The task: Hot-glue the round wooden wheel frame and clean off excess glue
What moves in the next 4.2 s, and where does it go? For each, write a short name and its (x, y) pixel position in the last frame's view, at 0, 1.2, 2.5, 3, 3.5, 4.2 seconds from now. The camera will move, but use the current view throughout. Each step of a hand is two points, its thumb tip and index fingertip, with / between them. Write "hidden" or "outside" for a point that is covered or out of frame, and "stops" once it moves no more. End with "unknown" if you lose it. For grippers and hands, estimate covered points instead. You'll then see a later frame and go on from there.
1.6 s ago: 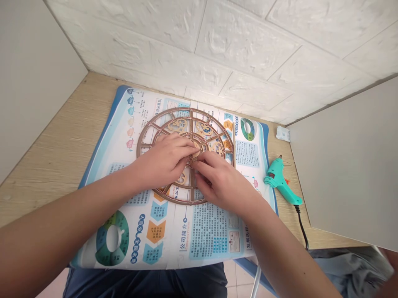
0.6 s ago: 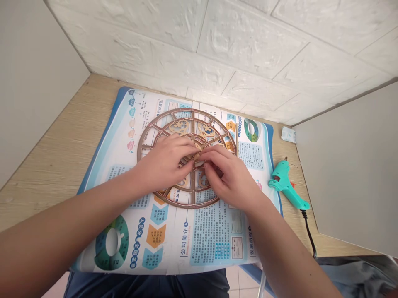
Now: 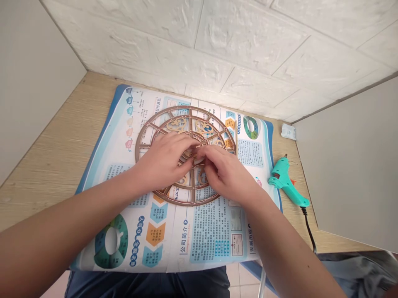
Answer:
thin bamboo skewer: (237, 147) (237, 147) (237, 152) (280, 104) (226, 144) (272, 156)
left hand: (193, 157)/(199, 148) (191, 157)/(191, 155) (193, 160)/(187, 159) (191, 158)/(187, 159) (176, 130)/(177, 99) (183, 146)/(192, 145)
right hand: (211, 164)/(198, 166) (210, 166)/(196, 155) (237, 179)/(243, 184) (239, 144)/(239, 156) (245, 152)/(242, 146) (242, 142)/(236, 159)

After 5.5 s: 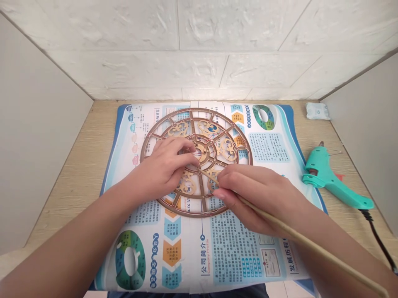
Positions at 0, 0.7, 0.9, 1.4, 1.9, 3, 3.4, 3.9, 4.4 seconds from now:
thin bamboo skewer: (280, 225) (287, 190) (280, 163) (271, 170) (259, 178) (294, 167) (271, 146) (268, 149) (262, 185)
left hand: (182, 161)/(196, 168) (181, 162)/(196, 168) (181, 162)/(197, 169) (187, 164)/(202, 167) (190, 169)/(207, 173) (179, 165)/(203, 167) stops
right hand: (216, 190)/(224, 200) (223, 171)/(230, 187) (230, 156)/(236, 176) (234, 159)/(231, 159) (222, 165)/(212, 166) (233, 164)/(215, 163) (228, 159)/(218, 166) (223, 163)/(214, 173) (212, 184)/(205, 187)

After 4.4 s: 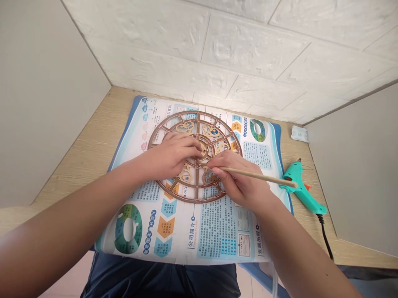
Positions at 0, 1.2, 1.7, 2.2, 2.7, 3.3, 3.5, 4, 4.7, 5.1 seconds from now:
thin bamboo skewer: (249, 174) (256, 153) (256, 152) (256, 160) (257, 162) (268, 161) (263, 159) (255, 156) (269, 138) (266, 176)
left hand: (185, 155)/(201, 160) (182, 158)/(207, 154) stops
right hand: (213, 170)/(207, 172) (224, 154)/(218, 162) (225, 151)/(219, 159) (221, 160)/(215, 166) (219, 161)/(214, 166) (221, 158)/(217, 165) (220, 157)/(217, 164) (217, 156)/(215, 166) (275, 121)/(260, 147) (282, 172)/(315, 198)

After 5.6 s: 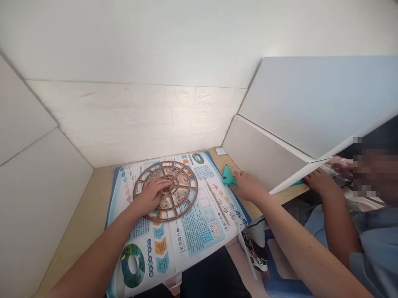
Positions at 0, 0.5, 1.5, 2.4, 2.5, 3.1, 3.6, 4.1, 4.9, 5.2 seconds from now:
teal hot glue gun: (230, 178) (210, 171) (195, 182) (193, 183) (193, 182) (193, 183) (190, 186) (189, 189) (195, 180) (187, 182)
right hand: (236, 185)/(232, 179) (206, 177)/(208, 180) (187, 185)/(191, 193) (185, 186)/(188, 193) (185, 186)/(189, 193) (185, 187)/(193, 195) (184, 189)/(189, 193) (183, 192)/(191, 195) (189, 188)/(192, 191) (182, 188)/(191, 190)

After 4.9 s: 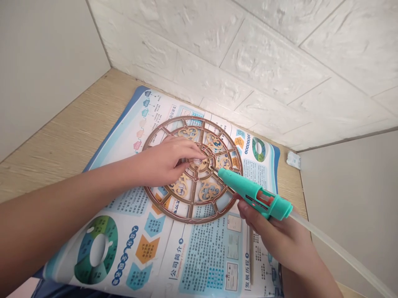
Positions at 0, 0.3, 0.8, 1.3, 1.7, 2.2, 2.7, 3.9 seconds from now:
teal hot glue gun: (255, 195) (242, 190) (232, 188) (234, 189) (234, 189) (279, 187) (286, 197) (285, 195)
right hand: (239, 202)/(237, 207) (231, 198)/(243, 212) (223, 194)/(239, 211) (225, 195)/(239, 213) (226, 196)/(236, 213) (265, 194)/(269, 203) (288, 207)/(287, 191) (214, 186)/(195, 180)

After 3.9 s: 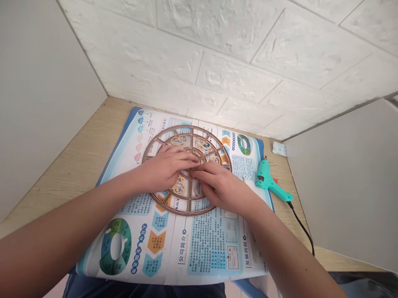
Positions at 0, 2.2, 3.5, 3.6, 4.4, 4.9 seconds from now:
thin bamboo skewer: (247, 226) (247, 226) (233, 164) (234, 164) (231, 165) (231, 164)

